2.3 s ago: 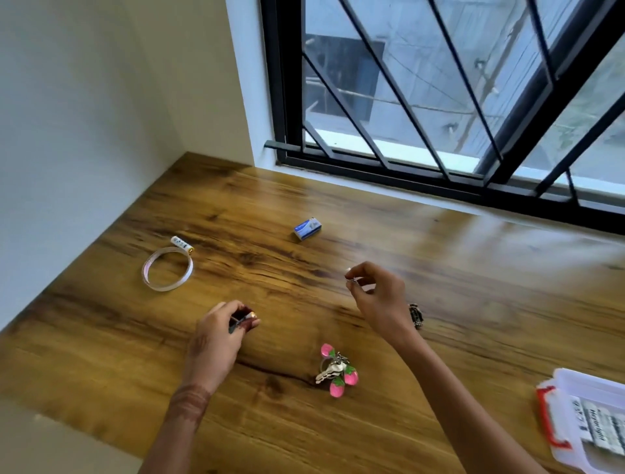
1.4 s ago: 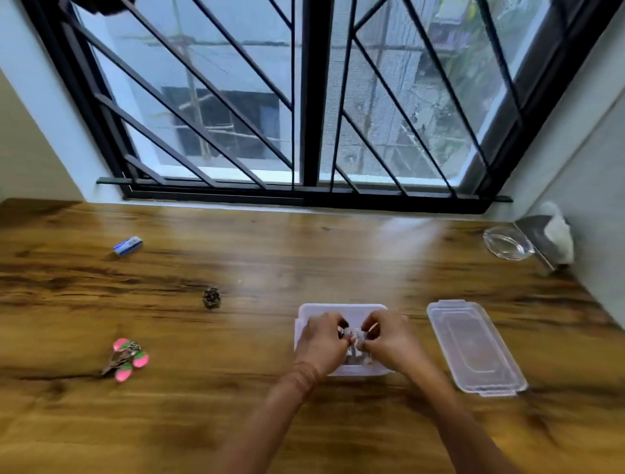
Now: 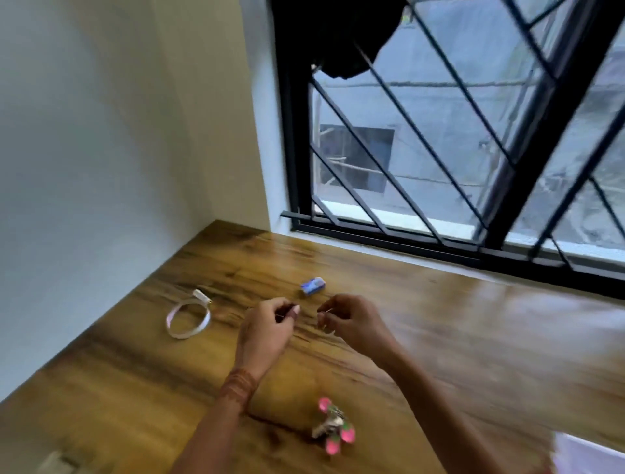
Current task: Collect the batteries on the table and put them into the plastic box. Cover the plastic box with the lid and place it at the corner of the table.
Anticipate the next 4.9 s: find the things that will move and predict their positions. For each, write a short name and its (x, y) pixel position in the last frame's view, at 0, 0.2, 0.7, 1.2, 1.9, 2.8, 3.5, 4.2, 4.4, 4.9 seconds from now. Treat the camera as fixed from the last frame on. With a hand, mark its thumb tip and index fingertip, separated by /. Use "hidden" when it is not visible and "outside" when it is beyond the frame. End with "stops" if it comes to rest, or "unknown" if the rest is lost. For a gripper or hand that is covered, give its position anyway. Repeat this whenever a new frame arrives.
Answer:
white AA battery: (201, 296) (200, 295) (197, 294) (245, 302) (605, 457) hidden hidden hidden hidden hidden
clear plastic box with red latches: (591, 457) (591, 457) (591, 457) (591, 457) (591, 457) outside outside outside outside outside
left hand: (297, 305)/(296, 307) (222, 283)/(218, 277) (211, 319)/(184, 290) (232, 315)/(201, 279) (549, 451)/(499, 372) outside/(551, 416) (577, 465)/(553, 429) outside/(560, 463) (584, 470)/(559, 460) (579, 467)/(532, 437)
right hand: (318, 316)/(316, 317) (259, 296)/(255, 290) (200, 310)/(187, 286) (251, 312)/(245, 295) (585, 473)/(567, 415) outside outside (622, 449)/(602, 432) outside outside

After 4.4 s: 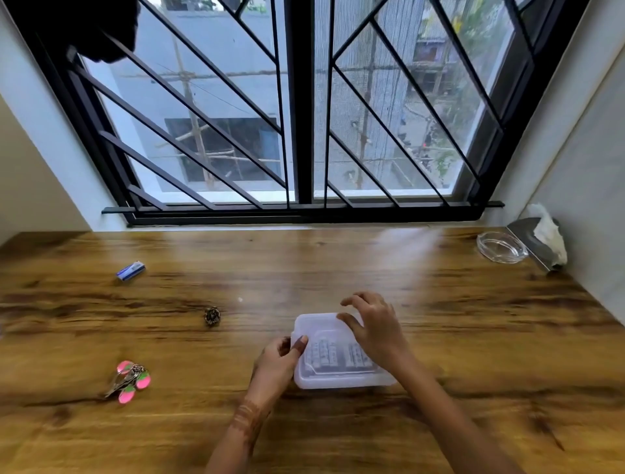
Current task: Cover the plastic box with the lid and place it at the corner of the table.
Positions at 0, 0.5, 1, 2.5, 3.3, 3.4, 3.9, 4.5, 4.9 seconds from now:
clear plastic box with red latches: (343, 356) (342, 353) (344, 354) (486, 313) (594, 310) (596, 307) (603, 304) (595, 306) (595, 306)
translucent plastic lid: (343, 350) (342, 347) (344, 347) (492, 305) (605, 305) (607, 302) (612, 300) (601, 299) (601, 299)
left hand: (304, 334)/(302, 336) (304, 334)/(287, 328) (301, 331)/(298, 332) (447, 286)/(447, 277) (561, 273)/(564, 275) (569, 272)/(560, 270) (570, 261)/(557, 275) (454, 295)/(445, 291) (199, 418)/(207, 405)
right hand: (340, 314)/(341, 301) (372, 328)/(379, 337) (371, 331)/(390, 329) (553, 323)/(530, 325) outside/(623, 333) outside/(623, 331) outside (576, 321)/(581, 318) (302, 419)/(300, 410)

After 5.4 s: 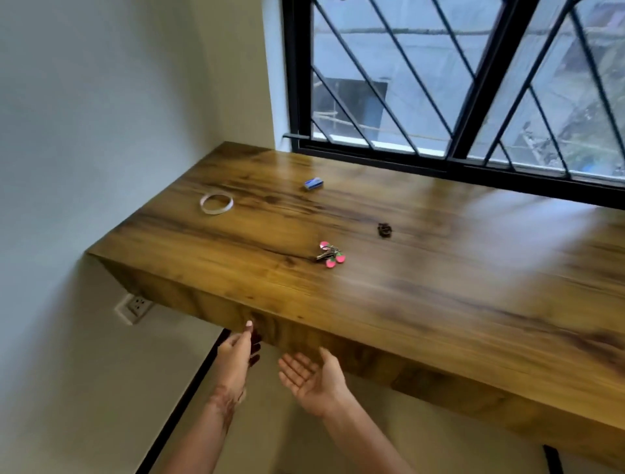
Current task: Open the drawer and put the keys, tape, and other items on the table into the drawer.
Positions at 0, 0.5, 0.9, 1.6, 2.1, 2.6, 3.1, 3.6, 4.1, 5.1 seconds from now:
wooden drawer: (244, 323) (244, 323) (259, 339) (248, 331) (254, 333) (248, 352) (235, 375) (233, 384) (243, 391) (243, 391)
roll of clear tape: (217, 203) (217, 203) (217, 203) (217, 203) (217, 203) (217, 203) (217, 203) (217, 203) (217, 203) (222, 216)
left hand: (251, 324)/(260, 336) (225, 314)/(244, 339) (220, 306)/(249, 311) (227, 332)/(221, 314) (204, 382)/(211, 330) outside/(166, 410) outside/(114, 472) outside (163, 350)/(165, 317) (220, 230)/(210, 225)
right hand: (314, 346)/(289, 354) (348, 365)/(318, 359) (353, 365)/(319, 357) (263, 349)/(287, 330) (246, 399)/(279, 368) outside/(245, 452) outside outside (226, 372)/(255, 359) (314, 258)/(328, 247)

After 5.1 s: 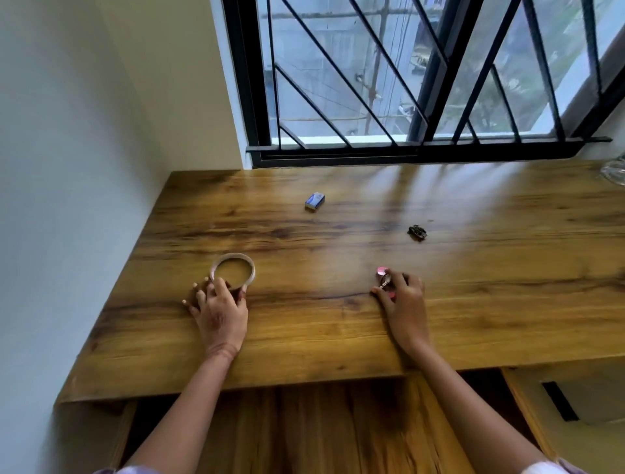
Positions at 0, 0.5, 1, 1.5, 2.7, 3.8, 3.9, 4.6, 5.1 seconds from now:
wooden drawer: (322, 430) (322, 430) (322, 430) (322, 430) (322, 430) (322, 430) (322, 430) (322, 430) outside
roll of clear tape: (232, 272) (303, 359) outside outside stops
keys with pink strawberry keychain: (386, 281) (415, 349) outside outside stops
small blue and white eraser: (314, 201) (314, 201) (314, 201) (314, 201) (318, 208) outside outside outside outside
small dark hair clip: (417, 233) (417, 233) (417, 233) (417, 233) (418, 229) outside outside outside outside
left hand: (242, 292)/(222, 290) (311, 390)/(294, 380) outside outside/(372, 473) (343, 227)/(322, 210) outside outside outside outside
right hand: (375, 289)/(384, 272) (398, 362)/(415, 341) outside outside/(461, 460) (413, 249)/(411, 236) outside outside outside outside

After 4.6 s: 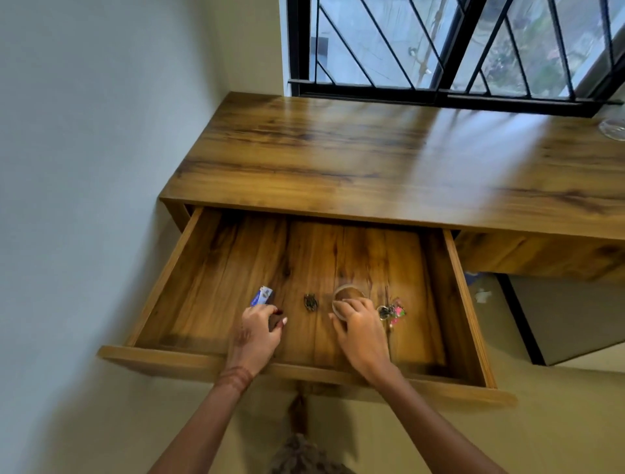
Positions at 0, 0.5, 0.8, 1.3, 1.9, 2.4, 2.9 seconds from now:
wooden drawer: (312, 305) (309, 305) (309, 295) (313, 259) (311, 239) (307, 226) (312, 225)
left hand: (284, 314)/(278, 304) (299, 333)/(288, 328) (301, 313)/(291, 303) (330, 270)/(306, 234) (326, 235)/(310, 205) (312, 219)/(312, 202) (328, 214)/(309, 205)
right hand: (332, 311)/(334, 297) (324, 375)/(350, 328) (326, 352)/(355, 310) (331, 273)/(355, 241) (334, 233)/(348, 210) (340, 213)/(344, 205) (336, 213)/(343, 206)

